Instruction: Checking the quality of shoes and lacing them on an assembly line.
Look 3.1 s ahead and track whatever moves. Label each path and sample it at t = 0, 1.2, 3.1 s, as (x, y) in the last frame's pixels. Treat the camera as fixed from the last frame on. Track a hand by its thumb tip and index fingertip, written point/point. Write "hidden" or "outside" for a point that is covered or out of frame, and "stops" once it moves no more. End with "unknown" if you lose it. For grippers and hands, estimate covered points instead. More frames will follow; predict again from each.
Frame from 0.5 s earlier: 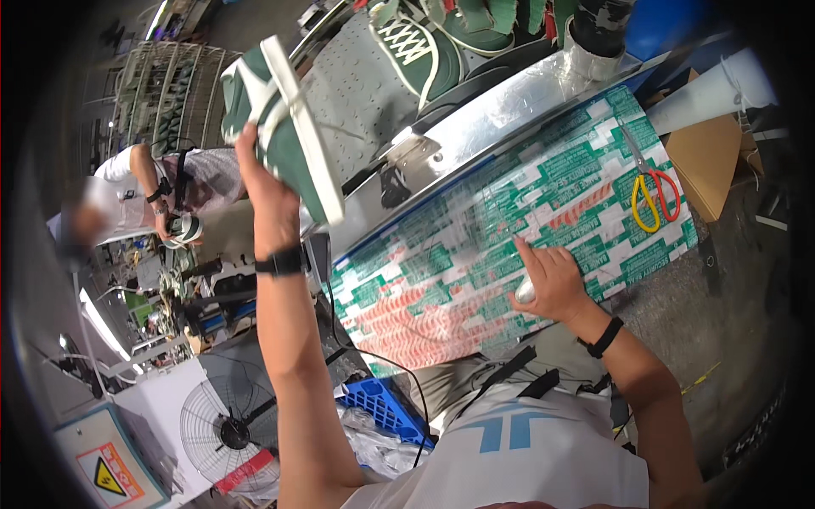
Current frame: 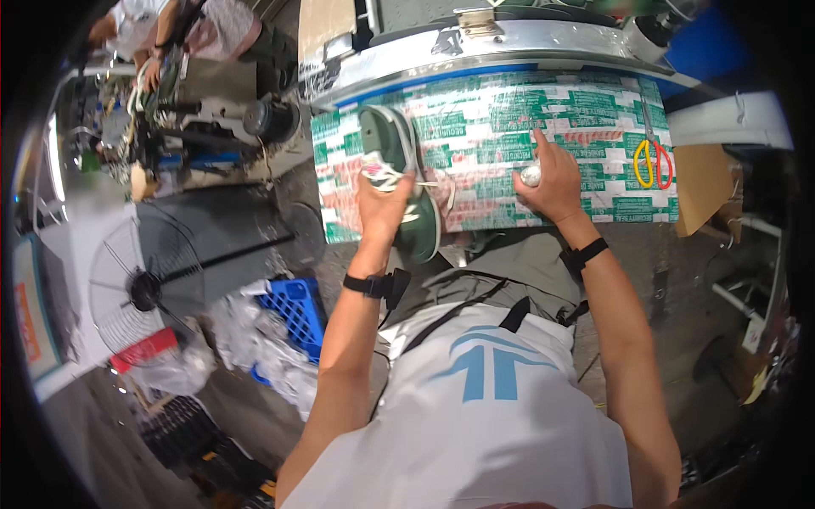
green sneaker with white laces: (399, 182) (411, 193) (430, 187)
small silvery-white tool: (531, 176) (480, 159) (467, 242)
left hand: (407, 170)/(380, 157) (324, 146)/(330, 151) (409, 133)/(380, 132)
right hand: (518, 174)/(537, 130) (465, 168)/(466, 164) (450, 243)/(434, 191)

